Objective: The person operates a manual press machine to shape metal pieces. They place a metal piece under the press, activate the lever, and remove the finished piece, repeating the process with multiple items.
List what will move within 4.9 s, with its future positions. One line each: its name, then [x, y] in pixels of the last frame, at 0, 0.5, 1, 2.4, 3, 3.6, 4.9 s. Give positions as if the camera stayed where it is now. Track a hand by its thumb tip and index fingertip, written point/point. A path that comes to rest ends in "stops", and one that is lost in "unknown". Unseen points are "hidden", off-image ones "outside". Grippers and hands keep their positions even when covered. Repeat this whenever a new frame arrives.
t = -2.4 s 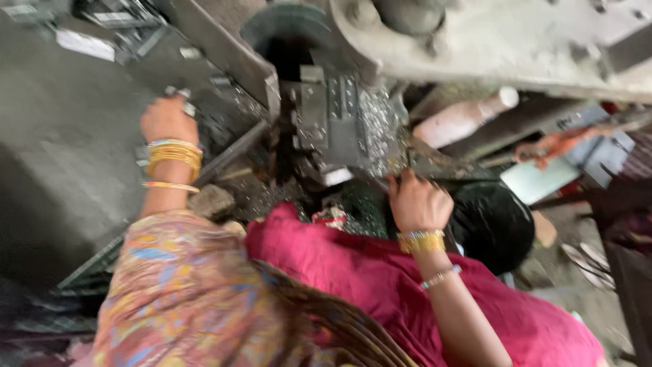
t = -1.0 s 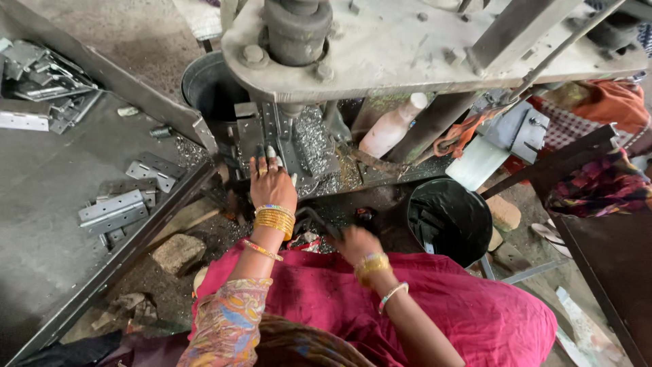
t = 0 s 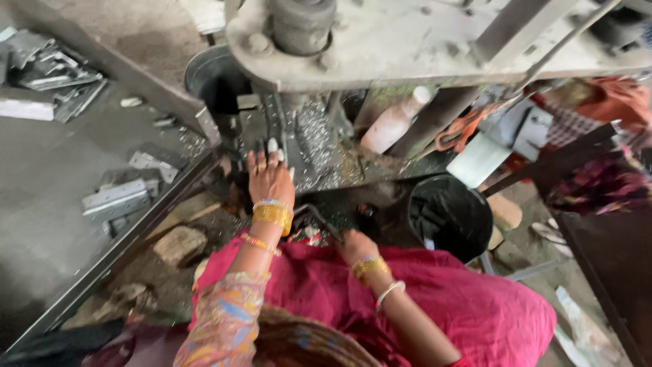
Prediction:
bent metal lever handle: [324, 222] [321, 216] [320, 206] [316, 194] [318, 203] [322, 214] [316, 210]
steel hinge with holes: [275, 138] [271, 126] [271, 115] [284, 150] [278, 143] [273, 129] [267, 110]
left hand: [288, 168]/[278, 160] [277, 157]/[274, 146] [278, 151]/[276, 135] [292, 177]/[280, 176] [281, 166]/[274, 159] [284, 154]/[276, 146] [276, 151]/[271, 137]
right hand: [327, 235]/[341, 237] [328, 233]/[344, 234] [329, 230]/[346, 231] [326, 214]/[341, 206] [327, 222]/[343, 223] [325, 227]/[341, 228] [322, 230]/[339, 231]

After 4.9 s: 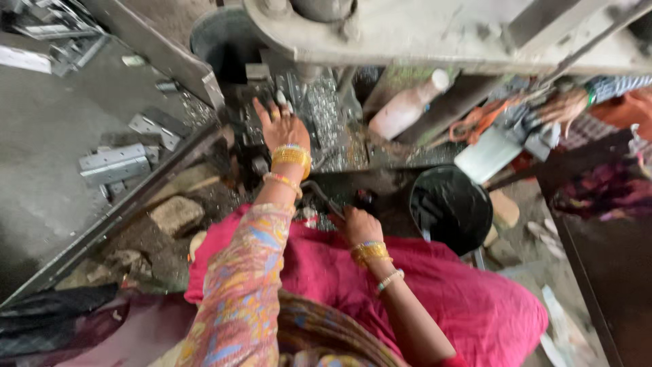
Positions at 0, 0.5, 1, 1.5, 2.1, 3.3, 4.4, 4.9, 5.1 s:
bent metal lever handle: [326, 200] [332, 210] [322, 192] [332, 189] [331, 192] [332, 212] [334, 199] [333, 193] [328, 189]
steel hinge with holes: [114, 164] [114, 164] [126, 167] [181, 142] [305, 146] [291, 118] [297, 104] [302, 118] [299, 140]
left hand: [294, 137]/[290, 122] [299, 130]/[295, 116] [155, 175]/[142, 149] [176, 149]/[181, 140] [308, 164]/[299, 158] [295, 139]/[293, 134] [304, 139]/[297, 120] [319, 139]/[315, 134] [303, 151]/[295, 149]
right hand: [331, 220]/[347, 224] [336, 228]/[348, 230] [339, 201]/[355, 198] [342, 200]/[359, 198] [341, 207]/[354, 204] [337, 226]/[350, 226] [342, 211]/[354, 208] [339, 199]/[352, 195] [338, 197]/[350, 193]

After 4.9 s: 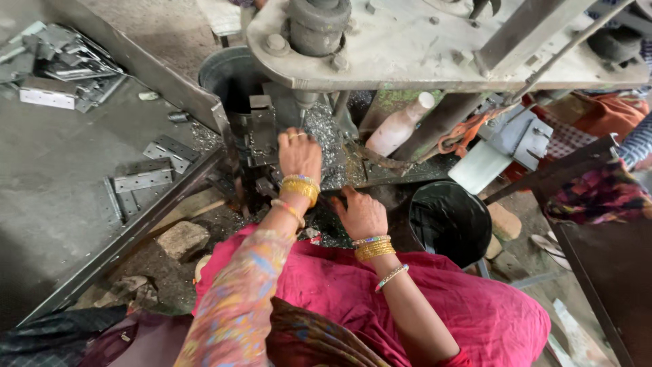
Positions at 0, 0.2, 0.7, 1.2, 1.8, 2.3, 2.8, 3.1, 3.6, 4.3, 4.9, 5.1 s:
bent metal lever handle: [326, 196] [321, 192] [320, 195] [325, 202] [328, 221] [325, 225] [319, 200] [317, 200] [324, 199] [327, 210] [327, 207] [323, 202]
steel hinge with holes: [292, 127] [290, 147] [292, 144] [290, 132] [287, 121] [283, 121] [285, 112] stops
steel hinge with holes: [143, 175] [143, 175] [143, 175] [143, 175] [143, 175] [143, 175] [128, 174] [139, 177] [259, 148] [289, 137] [287, 135] [286, 122]
left hand: [310, 146]/[306, 142] [295, 158]/[288, 157] [299, 155]/[286, 145] [291, 158]/[287, 147] [290, 150]/[286, 141] [290, 144]/[285, 133] [165, 182]/[160, 166] [132, 180]/[127, 170] [265, 170]/[266, 163] [301, 154]/[290, 143] [291, 155]/[288, 151] [296, 151]/[289, 146]
right hand: [332, 201]/[344, 196] [331, 199]/[343, 195] [331, 209]/[345, 204] [337, 225]/[352, 226] [336, 231]/[350, 232] [335, 241]/[346, 240] [336, 207]/[351, 204] [334, 206]/[349, 206] [334, 207]/[352, 207] [334, 223]/[351, 223] [332, 222]/[349, 224] [331, 216]/[350, 218]

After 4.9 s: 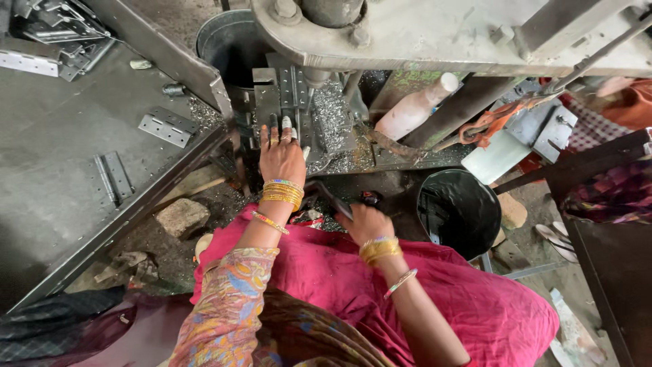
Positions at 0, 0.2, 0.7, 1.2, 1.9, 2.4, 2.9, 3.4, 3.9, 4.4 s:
steel hinge with holes: [292, 122] [291, 108] [285, 100] [285, 98] [298, 139] [299, 133] [292, 124] [288, 118] [293, 107] [290, 103]
left hand: [295, 142]/[292, 136] [301, 137]/[293, 131] [294, 135]/[286, 126] [292, 126]/[288, 119] [308, 157]/[294, 135] [307, 143]/[301, 146] [296, 141]/[288, 138] [294, 146]/[288, 138] [299, 145]/[294, 136] [291, 141]/[288, 131]
right hand: [337, 215]/[354, 217] [336, 209]/[356, 212] [336, 218]/[349, 221] [335, 218]/[352, 221] [335, 193]/[351, 190] [333, 187]/[349, 186] [334, 205]/[352, 202] [333, 221]/[345, 223] [336, 219]/[352, 223] [335, 216]/[350, 218]

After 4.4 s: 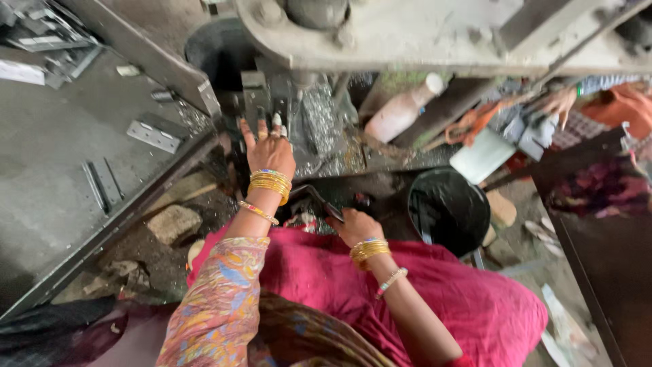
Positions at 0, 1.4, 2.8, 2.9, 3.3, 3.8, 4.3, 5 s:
bent metal lever handle: [323, 202] [307, 189] [320, 202] [317, 194] [317, 204] [316, 196] [316, 198] [313, 189]
steel hinge with holes: [282, 105] [276, 93] [276, 93] [276, 93] [276, 93] hidden hidden hidden
steel hinge with holes: [103, 185] [79, 181] [281, 134] [277, 124] [277, 125] [273, 111] [271, 103] [288, 135]
left hand: [284, 143]/[281, 133] [93, 174]/[75, 169] [295, 151]/[282, 143] [294, 148]/[281, 141] [289, 148]/[279, 145] [277, 141]/[276, 135] [275, 135]/[275, 124] [295, 148]/[294, 133]
right hand: [329, 216]/[345, 218] [328, 197]/[345, 194] [329, 219]/[341, 217] [331, 214]/[344, 212] [328, 216]/[342, 215] [326, 218]/[341, 219] [326, 221]/[343, 221] [326, 185]/[339, 182]

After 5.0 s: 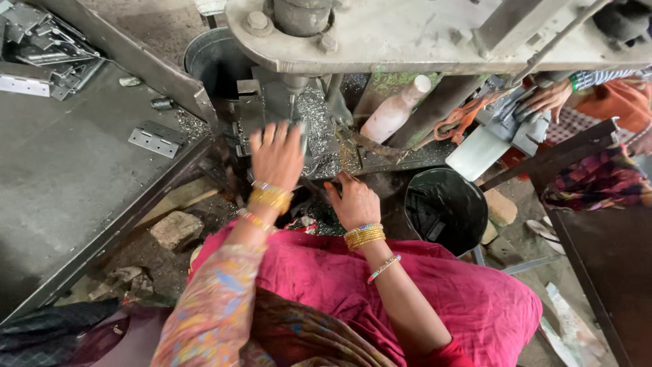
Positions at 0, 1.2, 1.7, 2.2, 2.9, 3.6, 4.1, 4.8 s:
bent metal lever handle: [316, 188] [318, 189] [321, 203] [323, 206] [321, 199] [309, 179] [312, 182] [326, 210]
steel hinge with holes: [290, 135] [281, 126] [276, 112] [278, 107] [268, 109] [276, 100] stops
steel hinge with holes: [157, 139] [157, 139] [157, 139] [157, 139] [157, 139] [164, 145] [255, 135] [281, 123]
left hand: [297, 149]/[296, 134] [294, 150]/[281, 144] [283, 141]/[277, 131] [285, 137]/[281, 130] [282, 135]/[275, 116] [168, 141]/[138, 134] [257, 159]/[261, 147] [291, 150]/[281, 138]
right hand: [327, 183]/[340, 180] [329, 211]/[343, 208] [328, 213]/[343, 214] [330, 219]/[342, 220] [332, 219]/[348, 220] [325, 174]/[342, 177] [323, 186]/[340, 186] [331, 223]/[343, 224]

